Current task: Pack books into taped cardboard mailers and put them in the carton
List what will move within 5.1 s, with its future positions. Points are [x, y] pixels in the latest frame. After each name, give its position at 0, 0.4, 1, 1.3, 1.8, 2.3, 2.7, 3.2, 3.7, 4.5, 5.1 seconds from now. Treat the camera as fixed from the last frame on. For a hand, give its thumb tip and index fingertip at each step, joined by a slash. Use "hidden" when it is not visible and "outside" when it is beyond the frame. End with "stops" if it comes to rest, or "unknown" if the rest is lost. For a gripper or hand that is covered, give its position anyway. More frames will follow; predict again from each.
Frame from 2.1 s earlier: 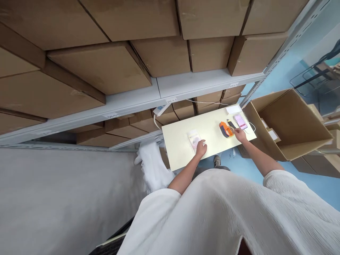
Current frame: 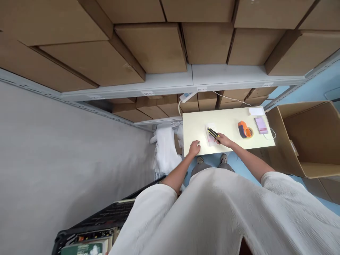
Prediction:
black and yellow utility knife: [214, 134] [206, 132] [208, 139] [211, 148] [216, 135] [243, 96] [248, 72] [253, 70] stops
left hand: [199, 145]/[201, 142] [197, 145]/[197, 141] [195, 147]/[197, 142] [194, 147]/[197, 142] [193, 147]/[195, 142] [192, 143]/[194, 141] [194, 143]/[195, 141] [197, 144]/[196, 138] [200, 140]/[198, 131] [193, 143]/[194, 135] [206, 134]/[203, 132]
right hand: [214, 138]/[215, 136] [207, 134]/[209, 136] [210, 141]/[211, 143] [214, 150]/[215, 152] [218, 136]/[221, 142] [247, 99]/[243, 97] [250, 75]/[248, 71] [228, 105]/[224, 102] [212, 141]/[209, 133] [213, 136]/[218, 131] [213, 136]/[217, 132]

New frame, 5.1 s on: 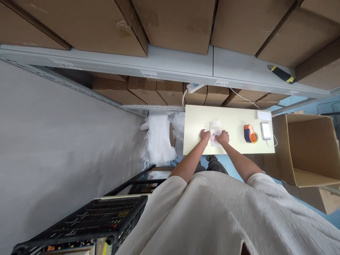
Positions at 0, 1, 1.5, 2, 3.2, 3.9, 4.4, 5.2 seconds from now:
small pink and white wrapped book: [216, 132] [196, 124] [194, 119] [194, 121] [198, 118] stops
right hand: [216, 136]/[220, 133] [200, 128]/[201, 121] [199, 126]/[199, 120] [208, 132]/[205, 128] [178, 214]/[171, 213] outside outside outside

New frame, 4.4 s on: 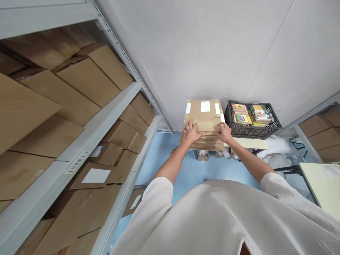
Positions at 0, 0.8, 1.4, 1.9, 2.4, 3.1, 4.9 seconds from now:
small cardboard mailer box with white labels: [203, 116] [204, 115] [229, 111] [297, 131] outside outside [337, 185]
left hand: [203, 133]/[197, 124] [196, 128]/[202, 123] [217, 124]/[224, 119] [279, 137]/[287, 136] [334, 170]/outside outside [318, 168]/[319, 165]
right hand: [219, 133]/[217, 126] [217, 127]/[213, 121] [240, 128]/[237, 119] [305, 153]/[302, 142] outside outside outside

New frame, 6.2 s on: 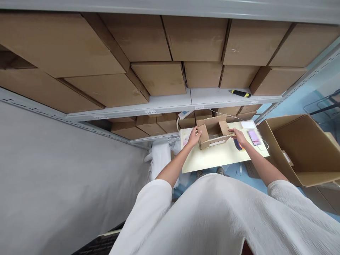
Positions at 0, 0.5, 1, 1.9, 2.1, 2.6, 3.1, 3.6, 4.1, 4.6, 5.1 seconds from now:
small cardboard mailer box with white labels: [214, 132] [213, 134] [212, 134] [211, 135] [213, 139] [215, 140] [215, 140] [216, 139] [216, 142] stops
orange and blue tape dispenser: [238, 145] [238, 145] [238, 145] [238, 145] [238, 145] [238, 145] [239, 141] [235, 129] [223, 129] [227, 130] [226, 130]
left hand: [202, 130]/[199, 125] [198, 132]/[199, 126] [202, 134]/[201, 128] [202, 132]/[199, 127] [205, 137]/[203, 131] [210, 140]/[211, 135] [212, 142]/[211, 135] [214, 141]/[214, 135] [214, 142]/[214, 135] [213, 130]/[212, 128] [219, 131]/[215, 128]
right hand: [234, 127]/[228, 131] [229, 133]/[228, 131] [227, 130]/[227, 128] [224, 132]/[223, 128] [226, 135]/[224, 132] [234, 137]/[232, 137] [238, 146]/[238, 145] [241, 128]/[239, 130] [227, 136]/[226, 129] [230, 137]/[231, 131] [230, 137]/[231, 131]

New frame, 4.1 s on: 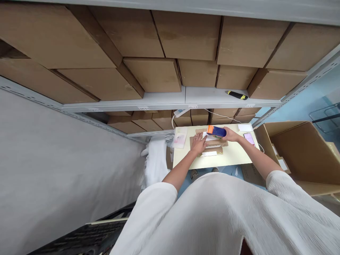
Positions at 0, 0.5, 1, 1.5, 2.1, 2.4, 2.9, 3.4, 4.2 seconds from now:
orange and blue tape dispenser: [217, 131] [221, 132] [220, 132] [215, 134] [212, 134] [212, 133] [209, 133] stops
left hand: [207, 143]/[208, 136] [206, 131]/[206, 129] [212, 132]/[209, 129] [204, 134]/[200, 130] [198, 135]/[192, 132] [191, 137]/[186, 135] [192, 139]/[187, 136] [195, 139]/[192, 138] [203, 143]/[201, 131]

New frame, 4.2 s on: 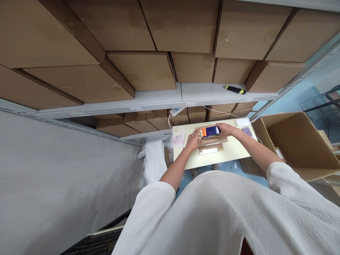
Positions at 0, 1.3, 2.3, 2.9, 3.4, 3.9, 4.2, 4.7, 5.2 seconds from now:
small cardboard mailer box with white labels: [210, 140] [209, 137] [210, 137] [211, 136] [210, 137] [212, 128] [210, 134] stops
orange and blue tape dispenser: [210, 132] [232, 130] [238, 134] [240, 137] stops
left hand: [203, 141]/[200, 129] [201, 141]/[201, 130] [201, 140]/[201, 130] [204, 136]/[202, 127] [202, 132]/[197, 126] [202, 124]/[199, 121] [203, 138]/[197, 130] [202, 137]/[195, 129] unknown
right hand: [219, 136]/[215, 130] [239, 131]/[233, 128] [237, 138]/[238, 137] [226, 130]/[229, 127] [221, 130]/[223, 124] [227, 123]/[228, 118] [226, 134]/[226, 134] [225, 134]/[225, 133] [224, 134]/[225, 130]

